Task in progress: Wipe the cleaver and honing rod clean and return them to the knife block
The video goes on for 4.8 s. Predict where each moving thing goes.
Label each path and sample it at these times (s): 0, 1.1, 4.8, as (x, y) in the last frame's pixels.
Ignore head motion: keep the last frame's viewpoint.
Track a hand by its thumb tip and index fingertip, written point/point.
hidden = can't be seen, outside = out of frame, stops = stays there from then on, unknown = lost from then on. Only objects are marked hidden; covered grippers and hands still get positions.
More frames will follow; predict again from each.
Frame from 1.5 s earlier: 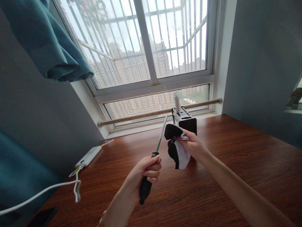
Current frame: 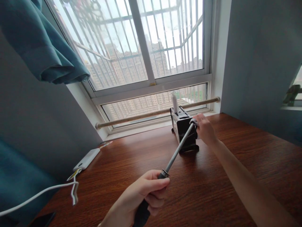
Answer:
honing rod with black handle: (165, 173) (146, 153) (179, 104)
black and white cloth: (194, 124) (156, 188) (205, 113)
left hand: (170, 179)/(161, 186) (151, 153)/(162, 154) (183, 174)/(180, 159)
right hand: (199, 124)/(192, 121) (164, 191)/(144, 177) (206, 114)/(204, 111)

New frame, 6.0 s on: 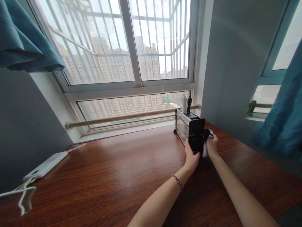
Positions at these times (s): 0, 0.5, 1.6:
black and white cloth: (206, 141) (171, 175) (205, 195)
left hand: (203, 154)/(188, 139) (164, 164)/(166, 164) (168, 178)/(173, 176)
right hand: (207, 138)/(207, 133) (170, 164)/(171, 158) (235, 214)/(224, 207)

